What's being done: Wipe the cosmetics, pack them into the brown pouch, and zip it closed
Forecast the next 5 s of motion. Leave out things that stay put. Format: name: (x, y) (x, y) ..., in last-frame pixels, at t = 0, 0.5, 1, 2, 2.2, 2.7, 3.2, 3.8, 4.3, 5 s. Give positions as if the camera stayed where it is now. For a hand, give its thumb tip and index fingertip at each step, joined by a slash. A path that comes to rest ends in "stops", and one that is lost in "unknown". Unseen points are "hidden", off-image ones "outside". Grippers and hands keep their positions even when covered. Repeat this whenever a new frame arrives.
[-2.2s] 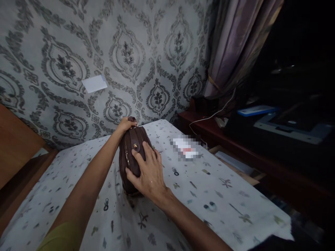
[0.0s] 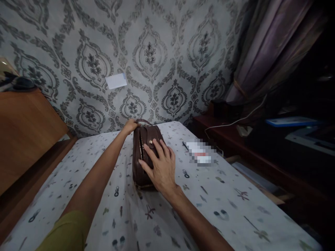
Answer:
right hand: (141, 158)/(143, 145) (140, 158)/(144, 145) (141, 158)/(144, 145) (141, 160)/(138, 150) (143, 160)/(139, 150) (142, 161)/(139, 150) (144, 162)/(143, 149) (145, 161)/(144, 149) (145, 162)/(144, 149) (147, 160)/(151, 146)

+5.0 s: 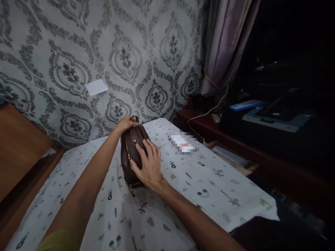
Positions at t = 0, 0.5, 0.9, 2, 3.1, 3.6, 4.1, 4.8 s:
left hand: (139, 124)/(135, 124) (140, 124)/(134, 125) (140, 125)/(135, 127) (126, 129)/(124, 132) (129, 135)/(126, 133) (124, 130)/(123, 131) unknown

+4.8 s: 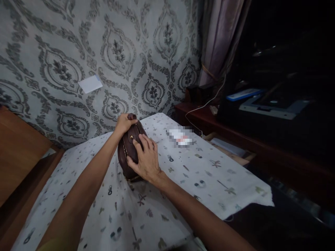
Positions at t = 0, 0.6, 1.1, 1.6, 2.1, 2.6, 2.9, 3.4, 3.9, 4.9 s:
left hand: (138, 121)/(133, 122) (139, 123)/(134, 125) (135, 122)/(131, 124) (124, 127)/(121, 130) (123, 130)/(122, 132) (138, 124)/(136, 124) (137, 122)/(133, 126) (138, 125)/(132, 129) (134, 124)/(131, 125) (121, 132)/(120, 134)
right hand: (129, 155)/(132, 140) (129, 155)/(132, 138) (129, 154)/(132, 138) (130, 154)/(132, 139) (129, 155)/(130, 139) (129, 156)/(128, 141) (130, 158)/(129, 142) (129, 158)/(129, 142) (129, 153)/(130, 139) (128, 153)/(124, 141)

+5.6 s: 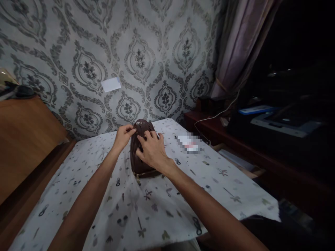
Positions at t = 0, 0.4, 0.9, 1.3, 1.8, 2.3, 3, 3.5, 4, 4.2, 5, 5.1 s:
left hand: (136, 130)/(135, 132) (137, 132)/(136, 134) (147, 127)/(145, 124) (154, 128)/(151, 128) (154, 128)/(151, 129) (155, 132)/(152, 131) (138, 132)/(137, 134) (137, 134)/(137, 136) (138, 137)/(139, 138) (145, 136)/(148, 130) (154, 132)/(153, 135) (154, 132)/(152, 135)
right hand: (139, 146)/(139, 138) (140, 145)/(139, 139) (141, 157)/(142, 142) (141, 157)/(142, 143) (141, 157)/(142, 144) (142, 158)/(142, 144) (140, 156)/(139, 143) (139, 156)/(139, 144) (140, 159)/(140, 146) (142, 161)/(143, 147) (142, 164)/(143, 150) (142, 165)/(143, 150)

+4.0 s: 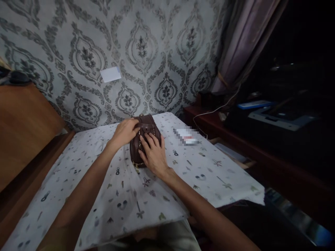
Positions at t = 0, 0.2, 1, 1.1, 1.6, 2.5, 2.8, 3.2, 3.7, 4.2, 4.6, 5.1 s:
left hand: (139, 128)/(140, 128) (145, 127)/(148, 121) (155, 123)/(153, 126) (154, 123)/(152, 127) (155, 129)/(151, 131) (136, 126)/(136, 130) (135, 127)/(138, 129) (136, 128)/(138, 130) (135, 124)/(137, 127) (135, 130)/(140, 132) (135, 124)/(138, 126) (136, 124)/(138, 126)
right hand: (140, 149)/(140, 136) (142, 150)/(143, 138) (142, 154)/(143, 140) (142, 154)/(143, 140) (141, 154)/(143, 140) (140, 153)/(139, 140) (140, 153)/(139, 140) (139, 153)/(139, 140) (134, 144)/(138, 132) (137, 147)/(140, 134) (137, 146)/(139, 133) (137, 143)/(139, 131)

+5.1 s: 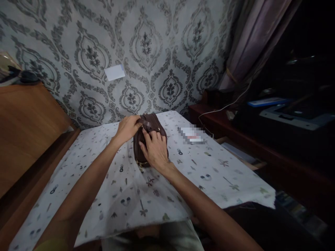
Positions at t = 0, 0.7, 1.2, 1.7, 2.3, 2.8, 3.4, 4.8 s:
left hand: (139, 122)/(141, 124) (139, 128)/(142, 129) (137, 124)/(139, 126) (138, 126)/(140, 127) (145, 147)/(150, 141) (146, 120)/(148, 123) (147, 122)/(151, 122) (141, 124)/(140, 126)
right hand: (140, 141)/(142, 129) (142, 141)/(143, 130) (145, 143)/(142, 132) (148, 150)/(147, 138) (155, 148)/(148, 143) (155, 143)/(147, 134) (147, 138)/(144, 132) (153, 143)/(145, 136)

